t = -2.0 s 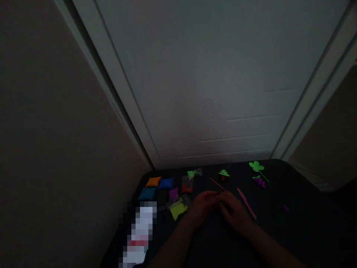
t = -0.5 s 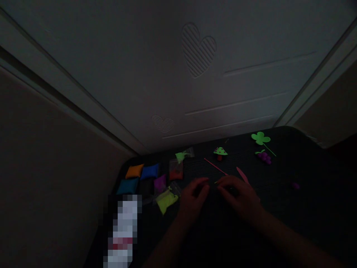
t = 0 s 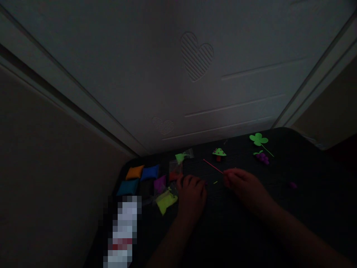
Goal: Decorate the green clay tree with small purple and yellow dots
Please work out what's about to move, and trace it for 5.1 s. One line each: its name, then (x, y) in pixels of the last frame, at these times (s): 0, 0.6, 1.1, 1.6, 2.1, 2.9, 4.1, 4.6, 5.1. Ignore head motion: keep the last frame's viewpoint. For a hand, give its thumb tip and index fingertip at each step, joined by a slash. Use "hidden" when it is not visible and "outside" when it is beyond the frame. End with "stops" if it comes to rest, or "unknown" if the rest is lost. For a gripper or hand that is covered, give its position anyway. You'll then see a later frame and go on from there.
left hand: (204, 187)/(209, 182) (204, 187)/(208, 182) (205, 186)/(208, 180) (215, 198)/(219, 191) (211, 195)/(215, 190) (210, 189)/(212, 187) (212, 191)/(214, 189) (206, 186)/(210, 188) (203, 184)/(209, 186)
right hand: (229, 175)/(224, 175) (240, 169)/(241, 180) (234, 171)/(235, 182) (221, 189)/(219, 188) (220, 200)/(212, 192) (220, 198)/(212, 186) (220, 196)/(211, 188) (220, 194)/(217, 192) (230, 180)/(226, 177)

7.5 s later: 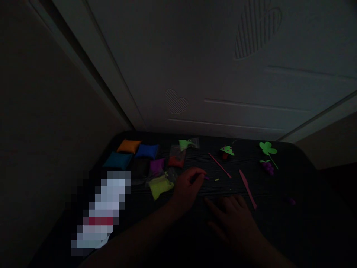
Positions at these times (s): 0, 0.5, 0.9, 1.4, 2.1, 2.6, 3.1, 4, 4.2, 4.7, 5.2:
left hand: (203, 175)/(206, 174) (203, 175)/(206, 174) (203, 175)/(206, 174) (203, 176)/(206, 174) (204, 176)/(206, 174) (206, 178)/(209, 176) (218, 181)/(220, 180) stops
right hand: (213, 223)/(207, 202) (215, 223)/(209, 202) (221, 215)/(214, 199) (236, 194)/(235, 191) (236, 189)/(233, 188) (240, 174)/(239, 168) (237, 173)/(230, 170) (227, 183)/(222, 180) (226, 182)/(223, 181) (227, 182)/(224, 181) (231, 182)/(229, 182)

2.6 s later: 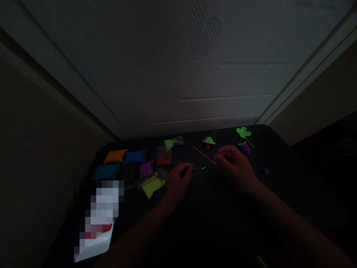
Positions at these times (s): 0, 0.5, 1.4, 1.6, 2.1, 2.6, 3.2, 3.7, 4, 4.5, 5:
left hand: (192, 168)/(194, 166) (204, 169)/(206, 168) (204, 168)/(205, 166) (205, 168)/(205, 167) (206, 170)/(207, 169) (205, 168)/(207, 167) (206, 169)/(208, 167) stops
right hand: (217, 157)/(217, 153) (217, 158)/(212, 156) (211, 168)/(207, 167) (210, 168)/(208, 168) (211, 168)/(209, 168) (215, 167)/(214, 167) (217, 171)/(213, 170) (214, 170)/(213, 174) (215, 167)/(213, 168) (227, 155)/(226, 150) (230, 156)/(231, 148)

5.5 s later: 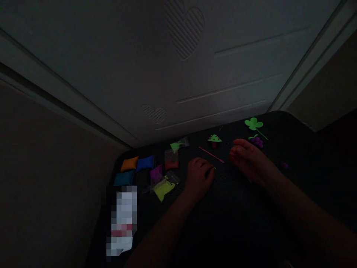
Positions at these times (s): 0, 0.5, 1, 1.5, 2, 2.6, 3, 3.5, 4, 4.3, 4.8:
right hand: (237, 150)/(236, 142) (236, 152)/(237, 142) (238, 155)/(237, 142) (237, 156)/(240, 142) (235, 152)/(235, 140) (229, 152)/(227, 146) (229, 154)/(228, 149) (246, 158)/(244, 159) (262, 154)/(255, 160) (258, 158)/(255, 159) (260, 164)/(258, 160)

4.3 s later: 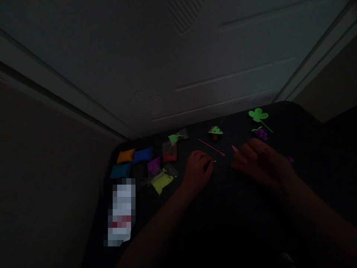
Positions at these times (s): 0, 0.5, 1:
left hand: (213, 162)/(215, 161) (213, 162)/(215, 161) (185, 148)/(200, 135)
right hand: (265, 153)/(261, 153) (267, 159)/(264, 155) (229, 162)/(229, 159)

